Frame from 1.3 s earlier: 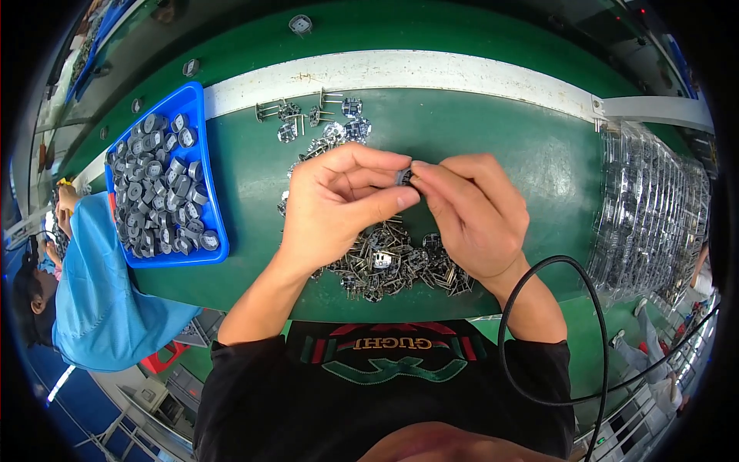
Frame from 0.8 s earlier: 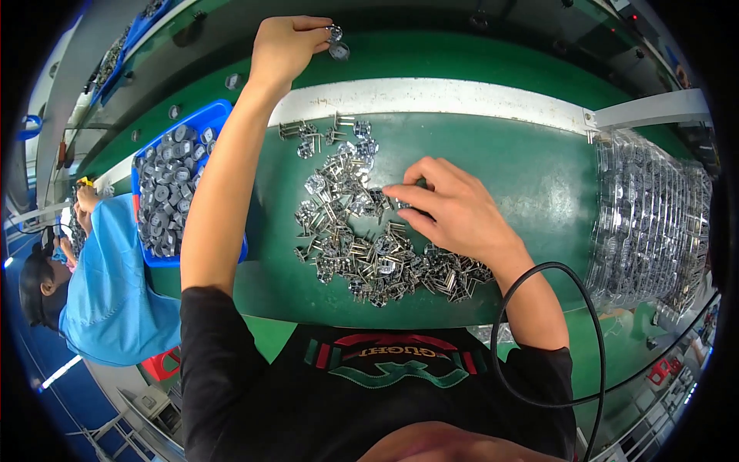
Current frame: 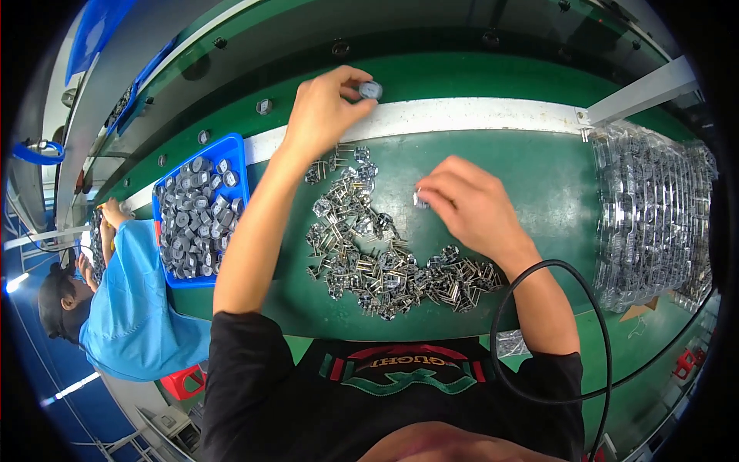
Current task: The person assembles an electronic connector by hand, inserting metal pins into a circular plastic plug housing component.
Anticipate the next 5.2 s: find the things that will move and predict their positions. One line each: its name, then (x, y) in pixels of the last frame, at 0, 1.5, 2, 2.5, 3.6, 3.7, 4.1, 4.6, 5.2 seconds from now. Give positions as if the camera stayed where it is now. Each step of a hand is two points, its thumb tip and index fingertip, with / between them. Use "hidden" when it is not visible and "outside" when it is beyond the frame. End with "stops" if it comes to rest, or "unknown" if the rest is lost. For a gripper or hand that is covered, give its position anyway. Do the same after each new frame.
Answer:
grey round plug housing: (369, 90) (344, 57) (428, 44) stops
grey round plug housing: (264, 106) (264, 106) (325, 85) (406, 193) (330, 88) (333, 64) (349, 49) stops
grey round plug housing: (203, 137) (203, 137) (203, 137) (203, 137) (203, 137) (203, 137) (203, 137) (347, 120) (393, 208)
two-pin metal insert: (420, 199) (344, 57) (362, 52) hidden hidden hidden hidden hidden hidden
two-pin metal insert: hidden (409, 205) (413, 197) (419, 187) (328, 89) (331, 65) (349, 49) (349, 49) hidden
two-pin metal insert: hidden hidden hidden hidden (379, 211) (384, 213) (411, 206) (417, 197) (405, 210)
left hand: (370, 106)/(365, 80) (334, 48)/(334, 49) (330, 99)/(329, 77) (402, 212)/(413, 177) (336, 82)/(341, 69) (334, 60)/(337, 51) (336, 54)/(328, 49) (354, 137)/(345, 112) (420, 237)/(402, 198)
right hand: (425, 200)/(423, 193) (424, 223)/(427, 219) (429, 215)/(421, 207) (430, 189)/(425, 175) (403, 216)/(388, 204) (406, 216)/(391, 206) (428, 212)/(413, 199) (424, 197)/(426, 192) (417, 209)/(418, 202)

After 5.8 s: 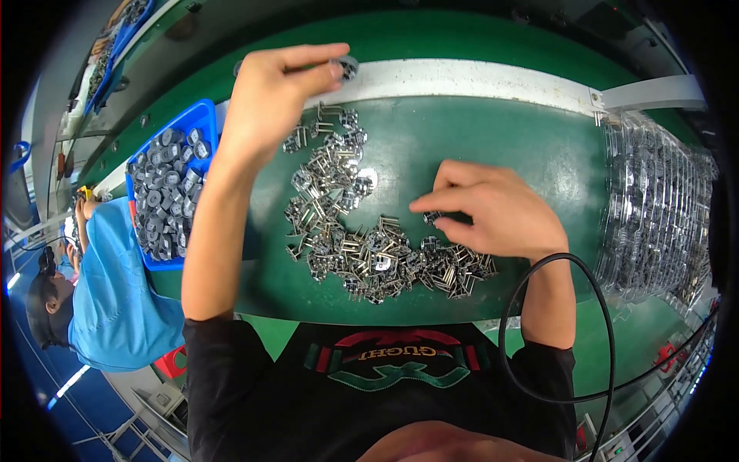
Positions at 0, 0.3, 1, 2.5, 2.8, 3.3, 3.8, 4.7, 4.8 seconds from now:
grey round plug housing: (345, 68) (309, 10) outside stops
grey round plug housing: (238, 69) (252, 69) (298, 69) (411, 183) (385, 163) (287, 17) outside stops
grey round plug housing: hidden (183, 93) (183, 93) (183, 93) (183, 93) (183, 93) (222, 104) (363, 160) (365, 164)
two-pin metal insert: (345, 70) (311, 15) (326, 7) hidden hidden hidden hidden hidden hidden
two-pin metal insert: (432, 216) (432, 216) (428, 197) (417, 183) (392, 166) (307, 20) (324, 11) hidden hidden
two-pin metal insert: hidden hidden hidden hidden hidden hidden (406, 208) (424, 175) (418, 184)
left hand: (336, 68)/(342, 52) (306, 9)/(309, 6) (316, 83)/(309, 65) (399, 194)/(408, 157) (380, 168)/(380, 136) (301, 13)/(303, 12) (229, 57)/(215, 53) (382, 176)/(379, 130) (381, 182)/(383, 139)
right hand: (450, 218)/(426, 208) (458, 226)/(420, 223) (430, 205)/(423, 186) (422, 183)/(427, 170) (424, 184)/(410, 162) (398, 229)/(390, 223) (420, 206)/(404, 198) (427, 180)/(416, 163) (425, 183)/(416, 166)

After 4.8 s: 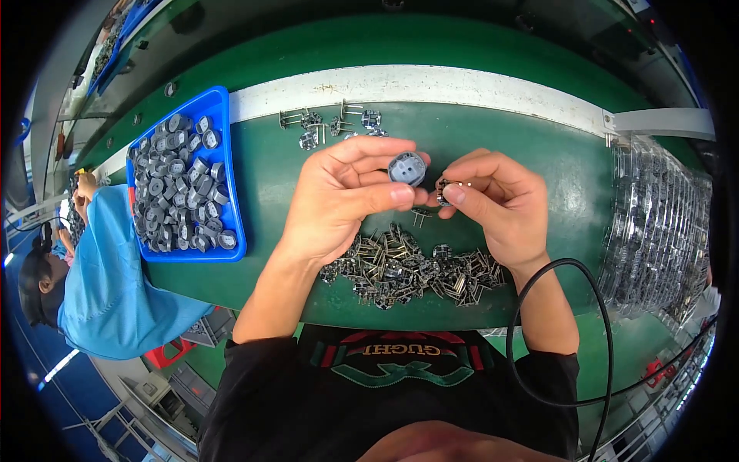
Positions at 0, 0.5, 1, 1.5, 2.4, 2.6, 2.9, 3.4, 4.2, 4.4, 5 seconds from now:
grey round plug housing: (406, 169) (424, 175) (445, 188) (429, 184) (325, 2) outside stops
grey round plug housing: (171, 89) (171, 89) (171, 89) (171, 89) (171, 89) (171, 89) (237, 44) (437, 180) (420, 119) (341, 6) outside
two-pin metal insert: (446, 192) (444, 189) (449, 189) (432, 185) (325, 2) outside outside hidden hidden hidden hidden
two-pin metal insert: (420, 215) hidden hidden hidden (426, 212) (438, 201) (454, 193) (472, 184) (407, 115) (337, 7) outside
left hand: (406, 186)/(410, 143) (415, 184)/(430, 162) (422, 198)/(431, 165) (417, 196)/(427, 163) (312, 1)/(312, 1) (252, 21)/(244, 18) (261, 52)/(258, 38) (425, 199)/(424, 149) (372, 106)/(376, 82) (319, 8)/outside (261, 13)/(249, 12)
right hand: (449, 190)/(441, 173) (449, 190)/(444, 170) (455, 188)/(463, 175) (441, 188)/(442, 175) (438, 212)/(423, 205) (444, 203)/(435, 192) (462, 184)/(453, 175) (468, 178)/(469, 163) (438, 197)/(419, 165) (413, 208)/(383, 185) (447, 211)/(431, 200)

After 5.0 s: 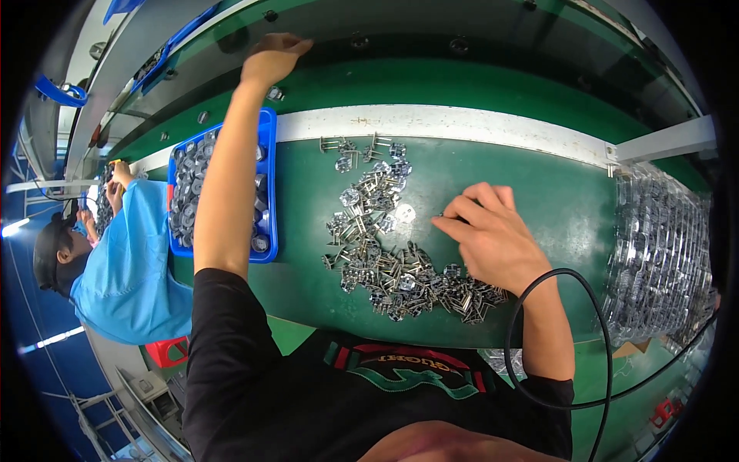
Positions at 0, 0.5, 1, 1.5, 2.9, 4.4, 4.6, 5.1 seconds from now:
grey round plug housing: (275, 94) (335, 100) (423, 184) (432, 203) (376, 48) hidden hidden hidden
grey round plug housing: (203, 117) (203, 117) (203, 117) (203, 117) (203, 117) (421, 207) (420, 207) (421, 145)
two-pin metal insert: hidden (460, 221) (456, 211) (447, 215) (377, 48) hidden hidden hidden
two-pin metal insert: hidden hidden hidden hidden (418, 235) (443, 224) (431, 221) (412, 146)
left hand: (309, 48)/(297, 44) (337, 114)/(339, 88) (419, 217)/(432, 172) (435, 232)/(445, 197) (368, 41)/(366, 43) (431, 240)/(442, 200) (426, 236)/(439, 203) (391, 143)/(398, 123)
right hand: (459, 235)/(446, 224) (477, 241)/(470, 237) (468, 219)/(467, 210) (465, 221)/(461, 210) (427, 247)/(420, 231) (443, 218)/(446, 208) (438, 221)/(438, 207) (485, 209)/(476, 195)

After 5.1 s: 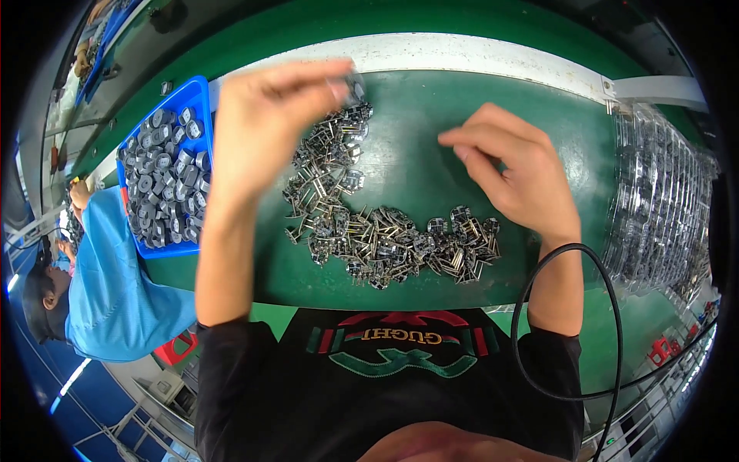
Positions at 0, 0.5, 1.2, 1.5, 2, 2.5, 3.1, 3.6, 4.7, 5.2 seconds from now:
grey round plug housing: (352, 89) outside outside stops
grey round plug housing: (166, 87) (166, 87) (185, 81) (193, 79) (208, 76) (367, 139) (389, 177) (356, 160) outside outside
two-pin metal insert: (352, 90) outside outside outside outside hidden hidden hidden hidden hidden
two-pin metal insert: (438, 226) (438, 226) (444, 178) (441, 162) (440, 160) (427, 150) (395, 175) (367, 159) outside outside
two-pin metal insert: hidden hidden (415, 179) (387, 173) (387, 173) (387, 173) (387, 173) (387, 173) (405, 183) (394, 202)
two-pin metal insert: (263, 106) (263, 106) (263, 106) (263, 106) (263, 106) (263, 106) (263, 106) (263, 106) (263, 101) (309, 126)
left hand: (336, 89)/(342, 62) outside (204, 72)/(198, 60) (203, 65)/(190, 56) (213, 60)/(206, 58) (388, 150)/(387, 112) (410, 197)/(415, 147) (378, 164)/(390, 125) (266, 113)/(265, 90) (306, 142)/(300, 104)
right hand: (468, 155)/(455, 140) (479, 223)/(451, 219) (465, 175)/(449, 172) (446, 160)/(452, 153) (443, 156)/(450, 151) (433, 148)/(436, 134) (422, 169)/(424, 160) (427, 167)/(406, 148) (413, 181)/(416, 177) (406, 198)/(407, 187)

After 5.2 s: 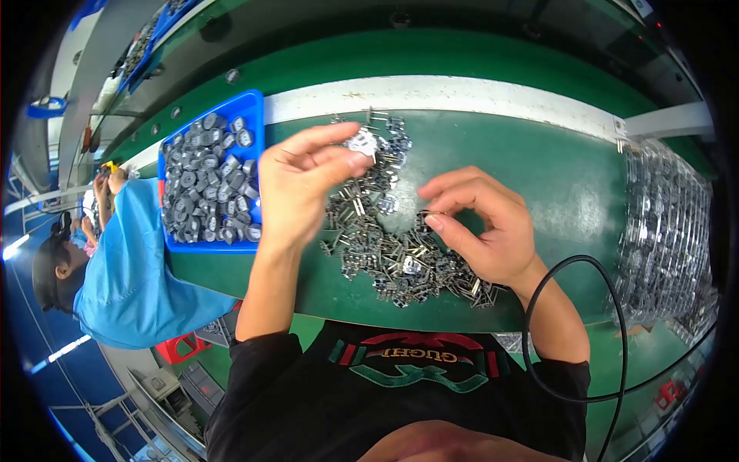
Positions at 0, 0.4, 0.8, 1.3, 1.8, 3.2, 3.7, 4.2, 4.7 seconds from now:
grey round plug housing: (232, 76) (232, 76) (232, 76) (258, 63) (383, 113) (434, 173) (330, 31) (350, 23) (350, 23)
grey round plug housing: (176, 112) (176, 112) (176, 112) (176, 112) (176, 112) (176, 112) (176, 112) (246, 72) (392, 139)
two-pin metal insert: (426, 219) (453, 185) (453, 194) (449, 197) (452, 188) (442, 184) (331, 31) (350, 23) (350, 23)
two-pin metal insert: (361, 144) (434, 169) (427, 183) (428, 185) (428, 185) hidden (429, 184) (456, 172) (448, 198)
left hand: (355, 159)/(352, 125) (418, 179)/(425, 146) (423, 195)/(428, 169) (261, 60)/(257, 44) (386, 124)/(387, 96) (426, 190)/(431, 158) (335, 30)/(334, 26) (257, 77)/(249, 66) (408, 161)/(403, 122)
right hand: (437, 217)/(439, 206) (459, 191)/(462, 174) (464, 189)/(468, 180) (459, 192)/(464, 188) (459, 190)/(464, 182) (463, 192)/(455, 175) (438, 194)/(430, 179) (458, 178)/(449, 170) (455, 194)/(459, 183)

